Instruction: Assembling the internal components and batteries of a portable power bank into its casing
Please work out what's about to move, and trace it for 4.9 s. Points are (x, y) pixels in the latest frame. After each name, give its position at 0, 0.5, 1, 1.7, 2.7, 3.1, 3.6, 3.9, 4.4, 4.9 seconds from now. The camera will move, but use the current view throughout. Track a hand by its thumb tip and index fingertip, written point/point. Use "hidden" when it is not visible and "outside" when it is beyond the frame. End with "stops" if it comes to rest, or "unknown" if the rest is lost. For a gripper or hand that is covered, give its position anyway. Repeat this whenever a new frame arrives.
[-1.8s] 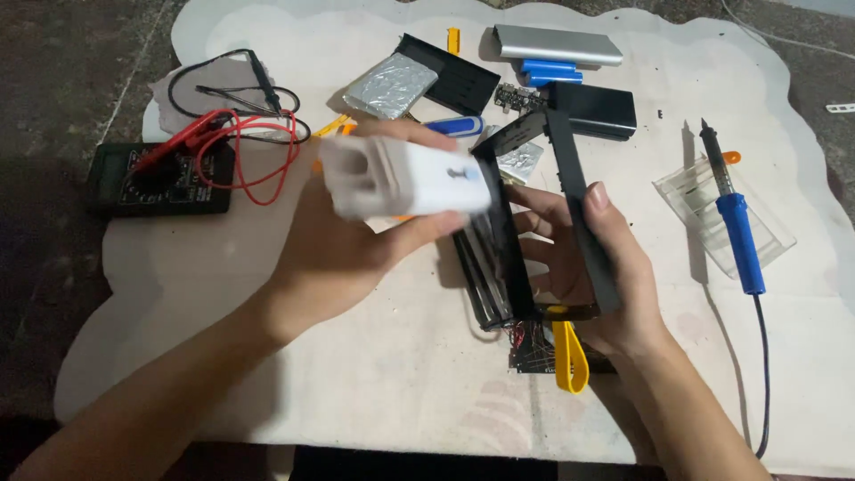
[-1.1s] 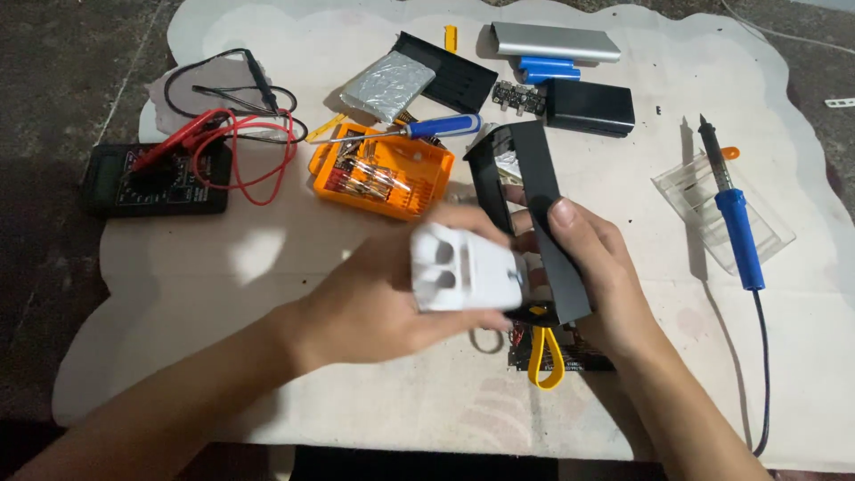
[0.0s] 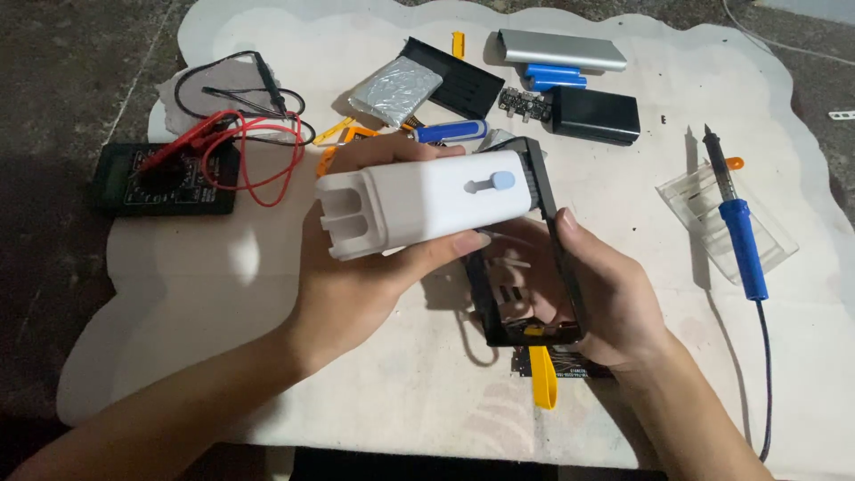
white cleaning brush: (430, 200) (497, 277) (456, 228) (446, 228) (232, 53) (239, 52) (224, 48) (221, 51) (201, 45) (305, 115)
black casing frame with yellow strap: (521, 247) (522, 214) (547, 199) (530, 250) (551, 247) (563, 247) (588, 272) stops
large foil battery with yellow edges: (395, 90) (395, 90) (395, 90) (395, 90) (395, 90) (395, 90) (395, 90) (372, 111) (402, 52) (466, 106)
left hand: (475, 242)/(429, 161) (527, 338)/(510, 237) (505, 282)/(479, 220) (493, 267)/(467, 188) (305, 77)/(240, 13) (302, 74)/(242, 18) (291, 67)/(231, 14) (286, 69)/(224, 16) (270, 66)/(207, 12) (366, 162)/(314, 76)
right hand: (559, 216)/(486, 220) (577, 197)/(497, 205) (610, 223)/(531, 165) (579, 215)/(502, 195) (584, 204)/(545, 194) (552, 220)/(562, 232) (478, 162)/(492, 143) (347, 127)/(370, 108) (418, 79)/(419, 71) (501, 139)/(484, 78)

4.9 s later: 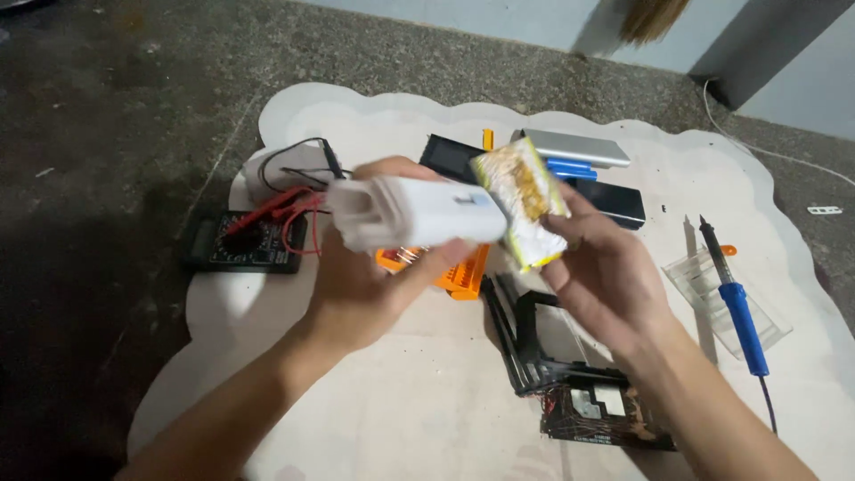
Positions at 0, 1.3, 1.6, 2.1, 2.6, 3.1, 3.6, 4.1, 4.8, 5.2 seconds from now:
white cleaning brush: (421, 212) (451, 271) (451, 264) (491, 331) (452, 259) (419, 222) (405, 214) (410, 217) (393, 210) (403, 216)
large foil battery with yellow edges: (521, 203) (515, 282) (524, 271) (525, 257) (514, 284) (526, 271) (528, 277) (518, 275) (532, 287) (542, 285)
left hand: (462, 248)/(429, 187) (499, 304)/(482, 234) (490, 314)/(487, 243) (503, 356)/(519, 277) (489, 306)/(483, 232) (455, 257)/(442, 201) (428, 230)/(417, 192) (453, 251)/(421, 193) (427, 227)/(406, 188) (433, 231)/(416, 193)
right hand: (547, 229)/(529, 179) (539, 272)/(514, 243) (550, 266)/(521, 229) (557, 265)/(530, 232) (539, 273)/(505, 244) (551, 270)/(514, 234) (524, 292)/(501, 241) (550, 267)/(501, 234) (537, 305)/(507, 249) (539, 293)/(524, 249)

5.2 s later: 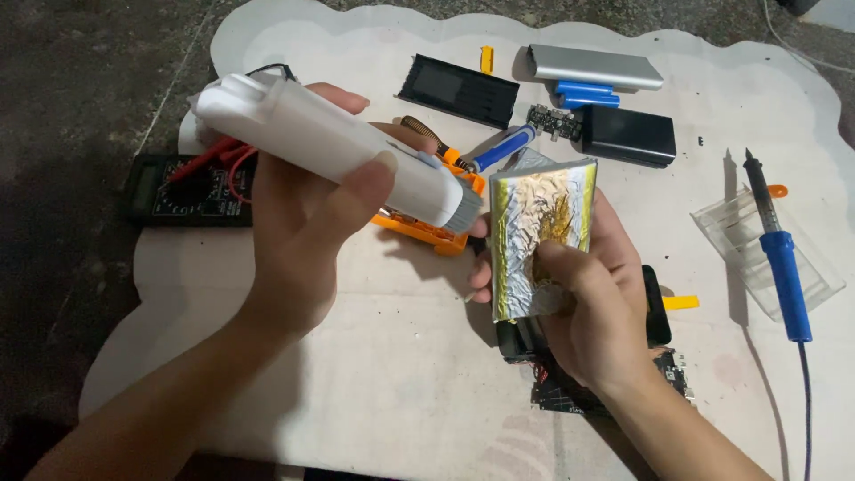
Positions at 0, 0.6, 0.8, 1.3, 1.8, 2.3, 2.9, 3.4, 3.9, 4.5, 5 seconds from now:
white cleaning brush: (341, 150) (346, 154) (346, 153) (337, 160) (404, 227) (373, 164) (380, 169) (353, 177) (382, 232) (365, 196) (383, 213)
large foil battery with yellow edges: (540, 240) (540, 243) (541, 243) (531, 243) (515, 214) (508, 229) (514, 228) (539, 200) (512, 217) stops
left hand: (383, 169)/(359, 116) (396, 179)/(368, 123) (397, 182)/(372, 123) (389, 187)/(363, 125) (465, 262)/(440, 181) (420, 208)/(381, 132) (427, 214)/(398, 137) (424, 240)/(403, 129) (476, 292)/(457, 221) (429, 224)/(409, 207) (464, 255)/(431, 229)
right hand: (539, 249)/(522, 193) (534, 245)/(526, 200) (537, 244)/(530, 202) (545, 246)/(517, 197) (531, 232)/(505, 148) (509, 266)/(532, 148) (502, 276)/(516, 157) (567, 203)/(515, 150) (534, 223)/(497, 177) (517, 282)/(496, 184) (521, 286)/(500, 182)

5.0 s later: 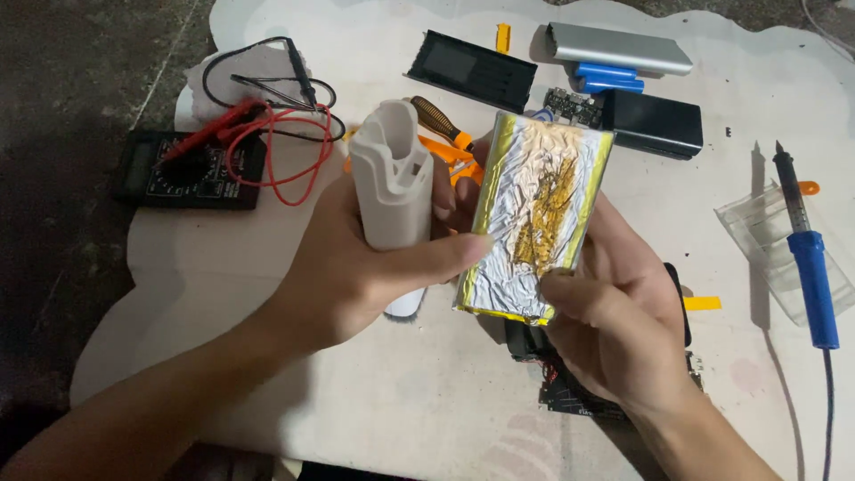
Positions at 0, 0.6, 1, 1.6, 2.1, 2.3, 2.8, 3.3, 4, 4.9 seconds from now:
white cleaning brush: (394, 203) (397, 205) (395, 206) (397, 207) (321, 165) (367, 179) (376, 189) (370, 216) (273, 90) (355, 170)
large foil battery with yellow edges: (534, 218) (537, 214) (536, 217) (536, 214) (537, 190) (527, 188) (521, 201) (488, 239) (488, 229) (488, 255)
left hand: (482, 253)/(446, 222) (489, 249)/(450, 242) (489, 249)/(451, 241) (489, 248)/(451, 239) (363, 167)/(367, 142) (468, 243)/(451, 182) (476, 265)/(495, 190) (470, 248)/(434, 166) (385, 132)/(297, 70) (443, 213)/(384, 116)
right hand: (543, 288)/(522, 173) (551, 276)/(542, 165) (559, 281)/(543, 165) (559, 268)/(552, 159) (600, 227)/(546, 141) (569, 215)/(539, 129) (529, 260)/(536, 142) (511, 270)/(490, 162) (533, 229)/(474, 176) (516, 267)/(502, 175)

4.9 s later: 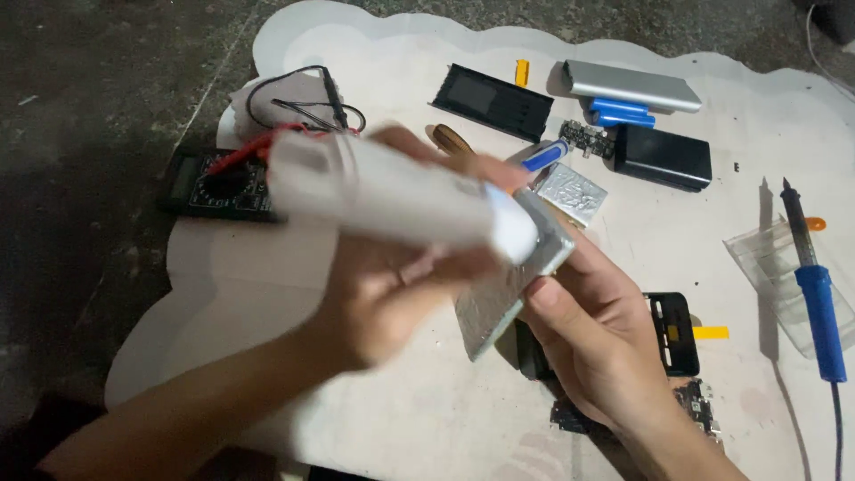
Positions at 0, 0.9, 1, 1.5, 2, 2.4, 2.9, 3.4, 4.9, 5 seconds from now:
white cleaning brush: (403, 195) (436, 272) (444, 285) (398, 255) (408, 184) (432, 185) (446, 215) (423, 229) (458, 213) (438, 200)
large foil battery with yellow edges: (510, 274) (555, 229) (557, 235) (540, 251) (555, 247) (576, 232) (584, 252) (543, 282) (596, 232) (591, 229)
left hand: (478, 235)/(432, 150) (524, 314)/(475, 221) (532, 320)/(486, 229) (499, 271)/(479, 193) (490, 243)/(469, 172) (498, 250)/(493, 197) (506, 306)/(524, 225) (510, 284)/(497, 197) (514, 284)/(504, 208) (504, 263)/(481, 196)
right hand: (537, 286)/(524, 201) (574, 257)/(550, 176) (570, 255)/(552, 178) (573, 253)/(551, 178) (583, 268)/(555, 192) (620, 233)/(577, 167) (646, 228)/(550, 195) (566, 229)/(502, 220) (657, 202)/(570, 177) (659, 200)/(574, 176)

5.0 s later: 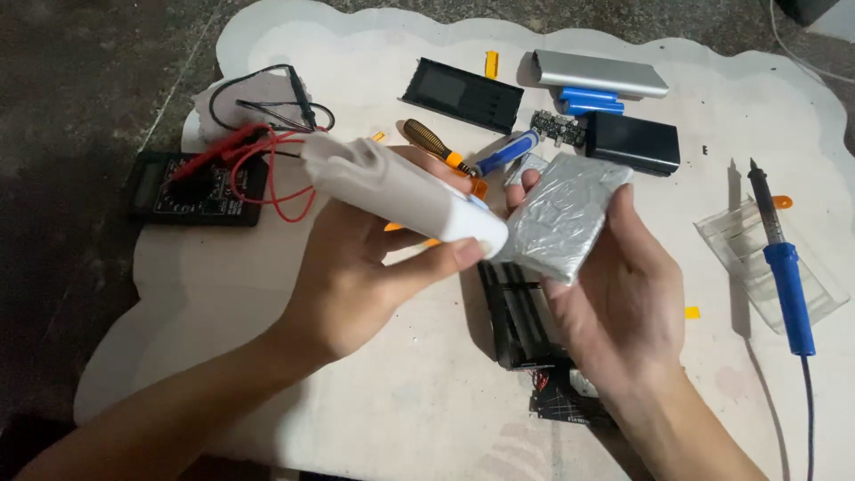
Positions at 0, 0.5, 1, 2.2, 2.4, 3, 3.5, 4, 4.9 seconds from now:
white cleaning brush: (407, 195) (384, 182) (351, 186) (374, 199) (364, 207) (408, 202) (420, 191) (462, 228) (484, 313)
large foil battery with yellow edges: (564, 218) (577, 206) (505, 264) (507, 283) (502, 276) (489, 272) (458, 274) (541, 215) (561, 332)
left hand: (477, 255)/(450, 189) (460, 222)/(432, 173) (438, 254)/(381, 109) (462, 234)/(425, 155) (460, 237)/(432, 162) (468, 249)/(460, 169) (476, 263)/(482, 211) (487, 323)/(511, 243) (529, 371)/(555, 266)
right hand: (627, 186)/(545, 166) (643, 186)/(562, 180) (486, 307)/(488, 193) (477, 288)/(490, 199) (493, 253)/(493, 204) (509, 240)/(484, 215) (487, 267)/(456, 198) (575, 230)/(554, 166) (580, 315)/(556, 264)

